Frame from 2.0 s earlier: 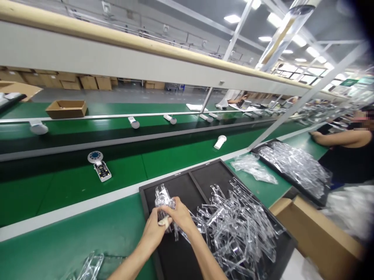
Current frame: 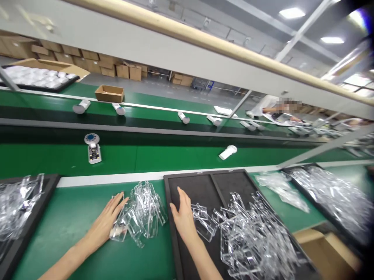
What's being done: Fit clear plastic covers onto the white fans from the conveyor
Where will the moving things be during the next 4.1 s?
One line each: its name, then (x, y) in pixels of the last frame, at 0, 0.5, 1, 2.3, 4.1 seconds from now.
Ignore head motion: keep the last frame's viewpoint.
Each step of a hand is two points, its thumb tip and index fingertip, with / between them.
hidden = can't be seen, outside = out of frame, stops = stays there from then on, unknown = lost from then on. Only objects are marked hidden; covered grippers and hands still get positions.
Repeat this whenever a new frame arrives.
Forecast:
small bunch of clear plastic covers: (148, 207) (148, 207) (140, 208) (145, 202) (145, 202)
large bunch of clear plastic covers: (257, 237) (257, 237) (257, 237) (352, 270) (249, 218)
few clear plastic covers: (126, 222) (123, 219) (125, 221) (154, 198) (154, 198)
left hand: (124, 223)/(127, 199) (107, 230)/(111, 202) (130, 232)/(125, 200) (244, 238)/(227, 233) (195, 203)/(177, 191)
right hand: (175, 205)/(177, 189) (198, 228)/(194, 208) (144, 212)/(150, 191) unknown

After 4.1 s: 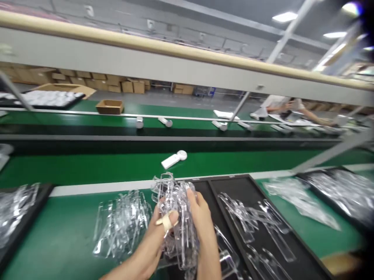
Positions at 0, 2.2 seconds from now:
black divided tray: (237, 233) (229, 232)
left hand: (173, 211)/(163, 199) (170, 186)/(163, 187)
right hand: (180, 189)/(179, 191) outside/(329, 279)

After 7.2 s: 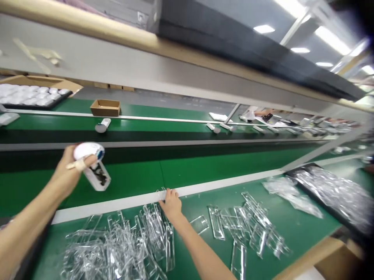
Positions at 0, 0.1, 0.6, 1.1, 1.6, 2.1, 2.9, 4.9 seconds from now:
white handheld fan: (92, 164) (120, 171) (225, 211) (229, 215) (205, 190) (166, 165) hidden hidden
single clear plastic cover: (164, 194) (169, 195) (244, 231) (246, 229) (217, 200) (169, 171) hidden hidden
left hand: (93, 156)/(85, 145) (112, 156)/(117, 152) (191, 185)/(191, 183) (205, 204)/(196, 197) (189, 185)/(183, 184) (166, 171)/(157, 161) (213, 245)/(213, 219) outside
right hand: (162, 200)/(165, 189) (165, 199)/(166, 190) (194, 220)/(196, 197) (203, 215)/(198, 197) (201, 192)/(191, 199) (201, 217)/(193, 214) (250, 231)/(245, 221) outside

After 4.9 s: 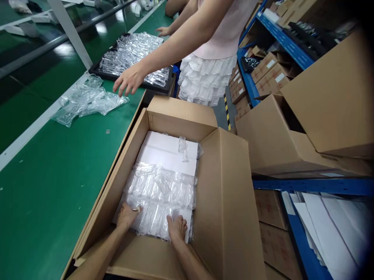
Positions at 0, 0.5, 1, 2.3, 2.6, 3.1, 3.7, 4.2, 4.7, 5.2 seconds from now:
bundle of bagged clear covers: (153, 219) (150, 225) (5, 254) hidden hidden hidden hidden outside outside outside
left hand: (140, 207)/(128, 205) (158, 206)/(150, 207) outside unknown
right hand: (171, 217)/(176, 217) (147, 214)/(148, 210) (20, 265)/(39, 220) unknown

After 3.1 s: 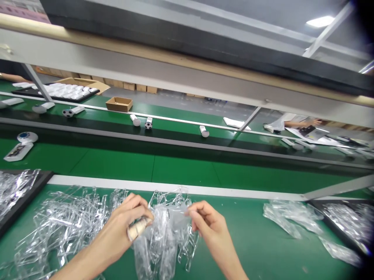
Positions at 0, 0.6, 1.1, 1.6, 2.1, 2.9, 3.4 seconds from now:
bundle of bagged clear covers: (159, 241) (157, 238) (157, 237) (157, 241) (162, 241) (150, 255) (137, 258)
thin clear plastic bags: (180, 218) (207, 232) (202, 227) (209, 240) (176, 231) (182, 241) (182, 250)
left hand: (150, 216)/(152, 222) (130, 210)/(135, 213) (141, 205)/(143, 200) (140, 204)/(145, 207) (123, 200)/(124, 207) unknown
right hand: (190, 207)/(188, 214) (200, 203)/(199, 207) (190, 208)/(191, 214) (195, 203)/(190, 205) (163, 207)/(159, 208) (189, 228)/(191, 241) (196, 230)/(199, 242)

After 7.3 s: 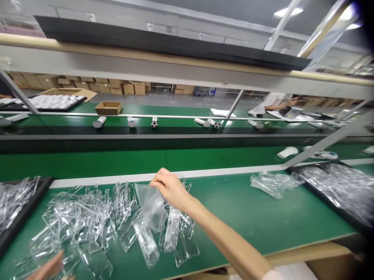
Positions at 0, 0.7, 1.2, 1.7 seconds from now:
thin clear plastic bag: (172, 229) (171, 229) (170, 229) (163, 206)
thin clear plastic bag: (147, 243) (146, 235) (146, 230) (131, 254)
right hand: (151, 185)/(149, 192) (174, 218)/(179, 209) (175, 213)/(174, 217) (167, 210)/(168, 216)

